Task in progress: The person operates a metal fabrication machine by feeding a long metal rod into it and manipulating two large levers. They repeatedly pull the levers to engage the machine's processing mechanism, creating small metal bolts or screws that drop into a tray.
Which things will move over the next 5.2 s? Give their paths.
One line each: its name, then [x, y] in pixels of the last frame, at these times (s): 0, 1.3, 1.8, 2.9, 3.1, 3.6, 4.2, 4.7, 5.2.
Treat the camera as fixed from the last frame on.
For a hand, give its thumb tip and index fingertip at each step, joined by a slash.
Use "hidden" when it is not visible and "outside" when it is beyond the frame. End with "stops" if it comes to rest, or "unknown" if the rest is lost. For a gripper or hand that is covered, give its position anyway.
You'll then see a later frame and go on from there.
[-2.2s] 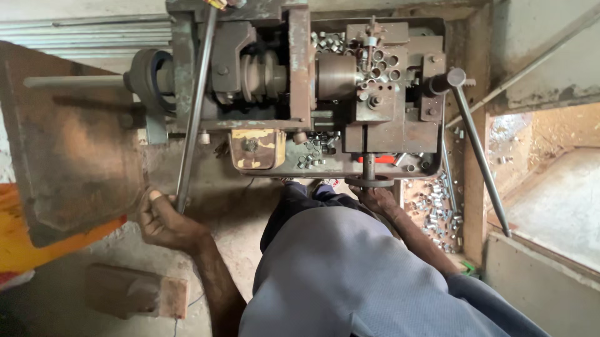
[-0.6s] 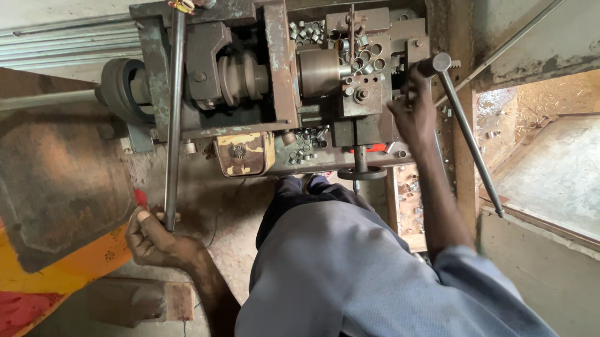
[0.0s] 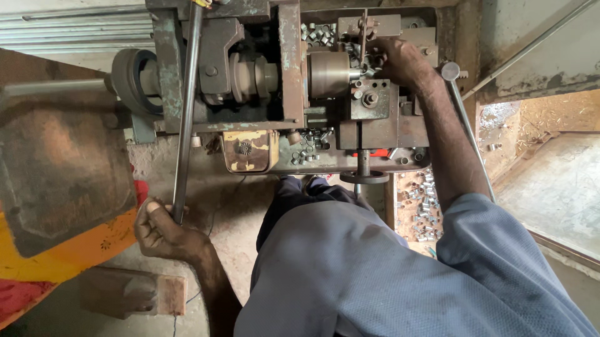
long steel clamping lever: [187, 112] [187, 114] [187, 111] [210, 100] [220, 94] [205, 95] [192, 94] [157, 95] [139, 100]
round metal handwheel: [364, 178] [364, 178] [364, 178] [364, 178] [364, 178] [364, 178] [352, 168] [339, 167] [334, 166]
left hand: [150, 206]/[155, 198] [150, 207]/[154, 201] [149, 205]/[155, 201] [172, 197]/[171, 192] [181, 198]/[183, 190] [191, 226]/[208, 213] [162, 205]/[182, 196] [118, 185]/[105, 178] [77, 186]/[86, 175]
right hand: [378, 62]/[370, 46] [370, 61]/[357, 48] [372, 49]/[374, 43] [404, 180]/[416, 175] [383, 206]/[389, 201] [385, 190]/[389, 184] [351, 166]/[348, 175] [331, 178]/[332, 172] [322, 180]/[326, 176]

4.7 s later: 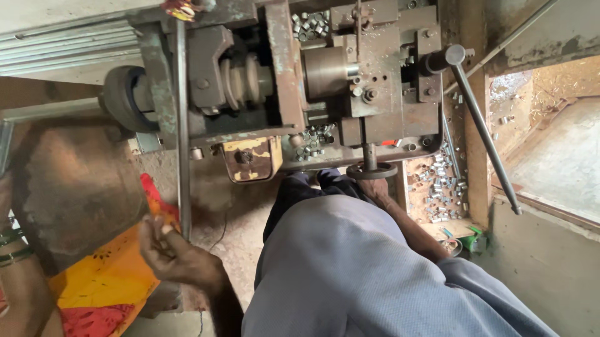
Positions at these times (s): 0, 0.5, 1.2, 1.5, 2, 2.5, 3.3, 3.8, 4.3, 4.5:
long steel clamping lever: [183, 126] [162, 131] [147, 137] [149, 150] [159, 163] [158, 161] [161, 157] [162, 156] [157, 162] [159, 157]
round metal handwheel: [371, 170] [367, 170] [372, 173] [375, 173] [385, 166] [389, 166] [390, 161] [387, 168] stops
left hand: [163, 227]/[148, 221] [121, 233]/[125, 217] [77, 244]/[91, 232] [81, 263]/[66, 259] [112, 262]/[95, 260] [93, 265]/[79, 260] [103, 254]/[87, 253] [113, 264]/[96, 256] [89, 274]/[86, 261] [90, 266]/[94, 250]
right hand: [354, 173]/[353, 166] [345, 177]/[348, 171] [345, 182]/[355, 172] [344, 185]/[355, 183] [348, 182]/[352, 180] [395, 197]/[390, 201] [421, 174]/[397, 183] [420, 172]/[400, 197] [363, 194]/[359, 197] [374, 185]/[369, 190]

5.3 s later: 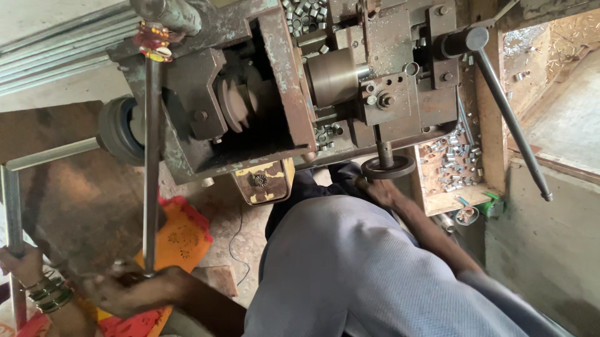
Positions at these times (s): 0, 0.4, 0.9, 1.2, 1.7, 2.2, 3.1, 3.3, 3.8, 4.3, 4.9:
left hand: [95, 280]/[90, 269] [108, 279]/[95, 270] [106, 280]/[95, 272] [107, 279]/[99, 268] [107, 276]/[96, 267] [112, 276]/[101, 264] [107, 276]/[93, 272] [108, 276]/[95, 268] [108, 275]/[96, 267] [106, 280]/[99, 267] [122, 277]/[112, 266]
right hand: [358, 178]/[360, 178] [377, 169]/[371, 168] [433, 153]/[411, 178] [432, 153]/[414, 177] [369, 174]/[366, 187] [362, 182]/[359, 187] [372, 182]/[370, 188] [425, 155]/[400, 165] [432, 151]/[413, 173] [362, 168]/[363, 177] [382, 168]/[381, 167]

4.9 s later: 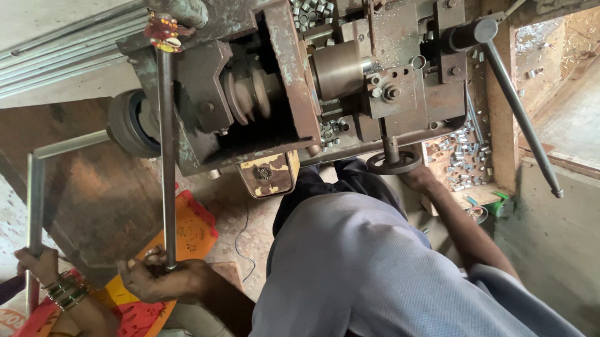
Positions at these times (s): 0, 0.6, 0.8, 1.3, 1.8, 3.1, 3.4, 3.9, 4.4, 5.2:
left hand: [133, 268]/[123, 258] [118, 268]/[107, 259] [120, 266]/[108, 260] [124, 264]/[114, 258] [124, 265]/[113, 258] [121, 268]/[109, 257] [122, 267]/[110, 260] [121, 270]/[111, 262] [125, 268]/[114, 261] [129, 268]/[120, 259]
right hand: [390, 166]/[389, 165] [387, 165]/[381, 162] [404, 163]/[394, 179] [441, 149]/[425, 176] [423, 162]/[408, 181] [401, 163]/[393, 163] [420, 160]/[406, 169] [443, 146]/[420, 169] [388, 167]/[381, 177] [388, 169]/[386, 165]

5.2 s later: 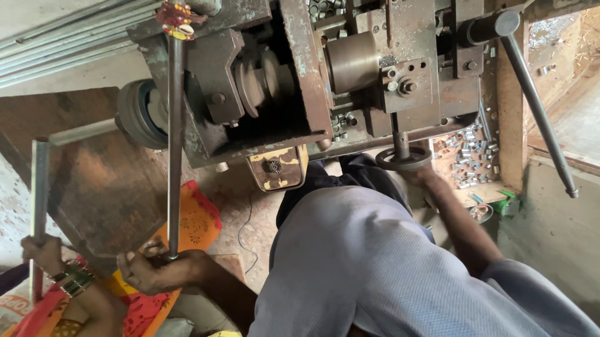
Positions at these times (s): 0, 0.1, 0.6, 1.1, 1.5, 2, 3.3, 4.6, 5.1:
long steel clamping lever: [174, 148] [176, 148] [194, 152] [195, 154] [193, 153] [178, 156] stops
left hand: [131, 257]/[122, 248] [132, 257]/[119, 250] [160, 253]/[154, 244] [171, 252]/[169, 243] [169, 249]/[173, 242] [130, 257]/[131, 249] [128, 261]/[123, 251] [131, 254]/[144, 252] [127, 259]/[130, 246]
right hand: [391, 165]/[390, 161] [385, 171]/[380, 164] [383, 168]/[386, 165] [377, 169]/[372, 163] [381, 170]/[380, 167] [405, 186]/[398, 188] [451, 145]/[421, 161] [393, 183]/[390, 186] [420, 161]/[406, 176]

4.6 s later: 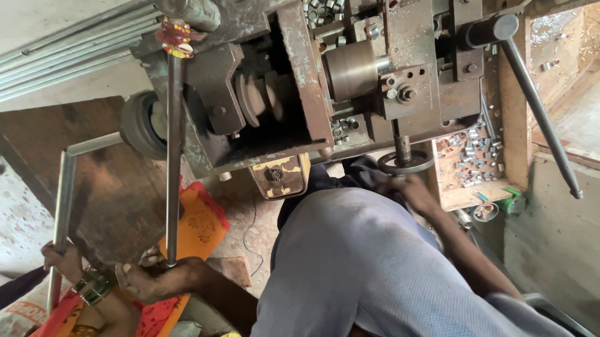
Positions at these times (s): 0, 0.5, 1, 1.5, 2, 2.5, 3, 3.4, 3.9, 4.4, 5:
left hand: [132, 262]/[145, 260] [128, 268]/[132, 254] [133, 265]/[136, 255] [139, 264]/[148, 257] [152, 258]/[139, 260] [142, 253]/[151, 262] [140, 258]/[153, 263] [134, 262]/[152, 258] [142, 265]/[137, 259] [132, 264]/[132, 253] [139, 253]/[133, 258]
right hand: [395, 183]/[392, 187] [421, 162]/[407, 177] [450, 148]/[430, 174] [387, 172]/[388, 187] [386, 184]/[379, 182] [407, 184]/[400, 184] [432, 155]/[413, 169] [451, 147]/[431, 171] [392, 170]/[389, 175] [375, 179]/[375, 183] [422, 172]/[413, 175]

